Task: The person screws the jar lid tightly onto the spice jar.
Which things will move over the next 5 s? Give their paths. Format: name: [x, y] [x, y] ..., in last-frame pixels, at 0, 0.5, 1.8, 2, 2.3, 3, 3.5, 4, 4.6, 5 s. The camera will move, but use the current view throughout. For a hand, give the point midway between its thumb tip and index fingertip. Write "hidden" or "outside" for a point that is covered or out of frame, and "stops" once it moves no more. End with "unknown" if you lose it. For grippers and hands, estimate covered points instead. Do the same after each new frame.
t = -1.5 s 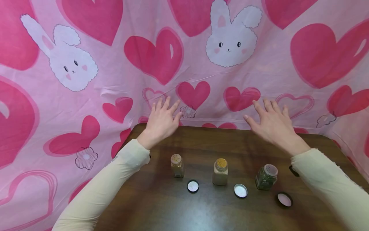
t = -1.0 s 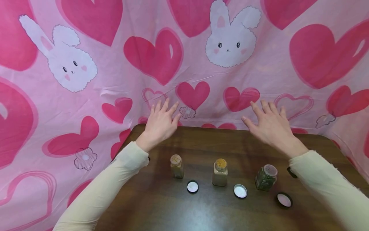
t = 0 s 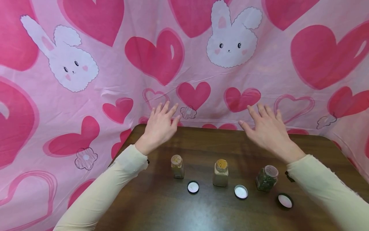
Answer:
left hand: [179, 110] [177, 111] [173, 121] [173, 122] [173, 124] [171, 131] [170, 133] [169, 136] [171, 141] [170, 143]
right hand: [245, 115] [244, 117] [238, 123] [238, 124] [236, 127] [232, 131] [230, 134] [229, 136] [225, 141] [222, 143]

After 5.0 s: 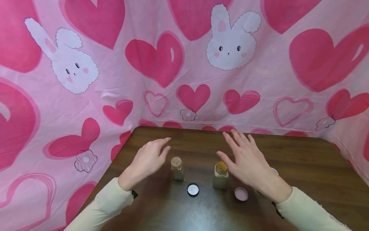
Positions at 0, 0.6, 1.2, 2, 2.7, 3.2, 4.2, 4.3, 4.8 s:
left hand: [170, 145] [167, 150] [166, 156] [170, 167] [172, 169] [173, 170] [176, 174] stops
right hand: [222, 145] [217, 149] [207, 158] [196, 173] [192, 181] [192, 186] [191, 189] stops

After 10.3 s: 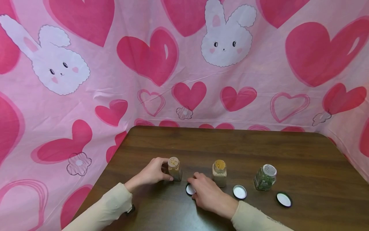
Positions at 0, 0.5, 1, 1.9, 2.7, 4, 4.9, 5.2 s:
small black jar lid with white liner: [190, 189] [191, 189] [191, 190] [191, 189] [189, 185] [188, 177] [187, 172] [186, 171]
right hand: [191, 193] [192, 194] [192, 195] [192, 194] [189, 188] [187, 179] [186, 174] [185, 173]

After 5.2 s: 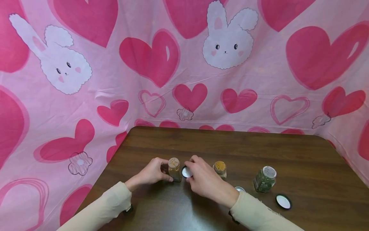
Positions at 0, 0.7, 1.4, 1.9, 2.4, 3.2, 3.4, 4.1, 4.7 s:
small black jar lid with white liner: [187, 171] [185, 169] [183, 169] [183, 169] [183, 169] [183, 169] [183, 168] [183, 168] [180, 166]

